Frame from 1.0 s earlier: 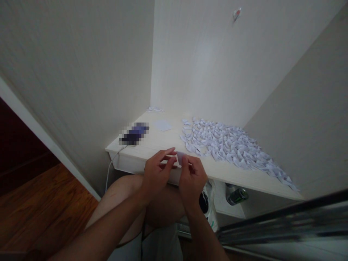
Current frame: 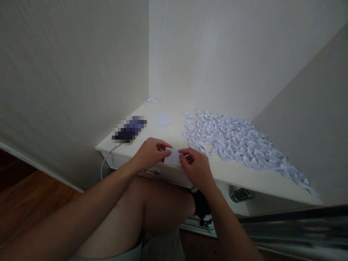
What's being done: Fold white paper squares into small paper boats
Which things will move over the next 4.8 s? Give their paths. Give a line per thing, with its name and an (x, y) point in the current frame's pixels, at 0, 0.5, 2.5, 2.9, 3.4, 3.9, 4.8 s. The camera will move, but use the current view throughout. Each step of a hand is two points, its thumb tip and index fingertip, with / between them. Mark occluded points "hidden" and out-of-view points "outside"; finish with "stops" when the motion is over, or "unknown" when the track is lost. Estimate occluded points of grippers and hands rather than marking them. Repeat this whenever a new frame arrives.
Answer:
folded white paper: (173, 157) (168, 148) (166, 153) (161, 151) (166, 150) stops
left hand: (170, 152)/(172, 149) (166, 142)/(167, 143) (151, 167)/(162, 154) (146, 169)/(158, 154) (161, 155)/(165, 147) (161, 155)/(167, 148) (160, 157)/(166, 150)
right hand: (180, 155)/(176, 152) (170, 153)/(169, 152) (170, 154)/(165, 150) (172, 154)/(166, 149) (170, 149)/(165, 142) (170, 146)/(170, 148) (168, 150)/(163, 151)

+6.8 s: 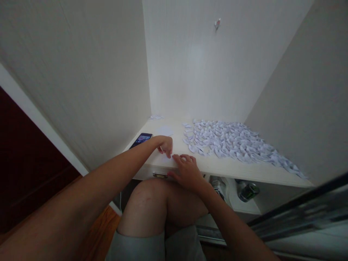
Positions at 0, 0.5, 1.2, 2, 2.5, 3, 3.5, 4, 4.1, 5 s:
folded white paper: (167, 159) (173, 156) (178, 149) (183, 156) (182, 155) (181, 154) (179, 153) (179, 154) (179, 153) (183, 150)
left hand: (169, 158)/(170, 154) (173, 158)/(170, 151) (183, 152)/(177, 152) (183, 159)/(180, 158) (183, 157)/(179, 155) (183, 157)/(179, 154) (182, 149)/(179, 153) (182, 152)/(179, 155) (182, 151)/(179, 155) (184, 148)/(180, 147)
right hand: (169, 172)/(172, 157) (175, 160)/(178, 148) (181, 150)/(177, 145) (184, 154)/(184, 156) (183, 153)/(184, 153) (181, 154)/(180, 155) (181, 155)/(180, 155) (183, 157)/(181, 151) (183, 157)/(181, 149) (183, 148)/(182, 151)

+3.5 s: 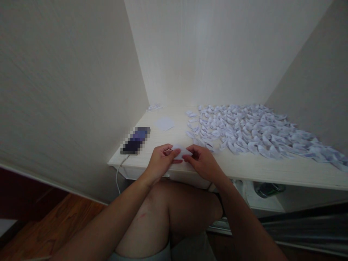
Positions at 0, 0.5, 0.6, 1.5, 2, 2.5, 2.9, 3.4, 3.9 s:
folded white paper: (181, 153) (181, 154) (181, 153) (185, 149) (184, 154) (185, 152) (184, 155) (184, 158) (187, 158)
left hand: (184, 150)/(180, 153) (184, 152)/(182, 155) (184, 151)/(181, 155) (186, 148)/(182, 145) (181, 151)/(180, 150) (179, 151)/(178, 151) (178, 153)/(180, 155) (181, 161)/(181, 161) (177, 161)/(184, 159)
right hand: (184, 155)/(183, 155) (187, 157)/(184, 150) (186, 158)/(184, 147) (185, 147)/(184, 150) (185, 151)/(185, 156) (195, 147)/(192, 150) (189, 157)/(190, 155) (184, 158)/(189, 155) (191, 153)/(191, 154)

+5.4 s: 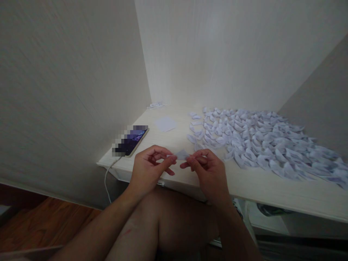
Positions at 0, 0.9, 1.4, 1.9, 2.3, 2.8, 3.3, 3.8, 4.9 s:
folded white paper: (182, 156) (178, 158) (180, 188) (177, 182) (179, 185) (177, 184) (178, 187) (179, 203) (169, 196)
left hand: (177, 157)/(171, 155) (176, 159)/(175, 159) (168, 190)/(173, 186) (170, 178)/(172, 179) (164, 181)/(174, 184) (159, 183)/(175, 186) (168, 185)/(177, 188) (173, 196)/(177, 202) (156, 178)/(168, 197)
right hand: (186, 155)/(190, 157) (181, 158)/(180, 166) (190, 183)/(190, 181) (186, 177)/(184, 182) (189, 183)/(180, 187) (191, 185)/(175, 187) (189, 186)/(179, 190) (188, 202)/(182, 204) (176, 202)/(170, 198)

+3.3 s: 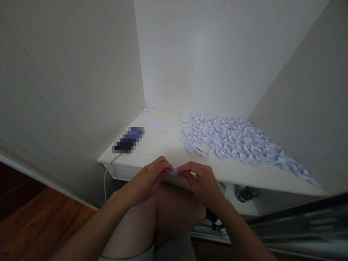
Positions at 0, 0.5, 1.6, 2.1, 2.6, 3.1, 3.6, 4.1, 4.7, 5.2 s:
folded white paper: (174, 172) (175, 184) (170, 172) (163, 171) (166, 177) (167, 188) (170, 177) (168, 177) (168, 175) (170, 171)
left hand: (166, 171)/(174, 173) (171, 179)/(173, 183) (162, 159)/(169, 174) (157, 156)/(163, 170) (164, 165)/(164, 175) (169, 183)/(167, 182) (172, 175)/(171, 171) (170, 174)/(169, 172) (168, 173)/(171, 170) (170, 173)/(169, 168)
right hand: (182, 171)/(175, 174) (182, 182)/(177, 184) (176, 174)/(170, 176) (166, 173)/(155, 177) (169, 173)/(167, 178) (170, 183)/(171, 175) (174, 176)/(175, 176) (170, 173)/(169, 172) (169, 173)/(169, 172) (170, 172)/(173, 170)

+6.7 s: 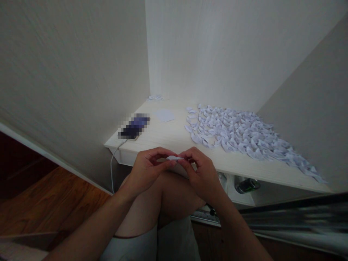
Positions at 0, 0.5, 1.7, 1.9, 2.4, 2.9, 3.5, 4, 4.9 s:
folded white paper: (174, 158) (173, 158) (174, 159) (172, 158) (170, 158) (174, 156) (172, 159) (173, 163) (167, 152)
left hand: (177, 162)/(176, 155) (176, 161)/(173, 157) (176, 155)/(174, 157) (175, 152)/(173, 156) (174, 157)/(171, 152) (170, 154)/(170, 147) (170, 156)/(171, 158) (175, 161)/(172, 161) (171, 154)/(170, 153)
right hand: (180, 159)/(178, 161) (180, 158)/(177, 162) (177, 156)/(176, 160) (175, 154)/(174, 159) (172, 156)/(172, 159) (178, 158)/(176, 153) (176, 159)/(177, 162) (173, 160)/(176, 164) (172, 161)/(167, 150)

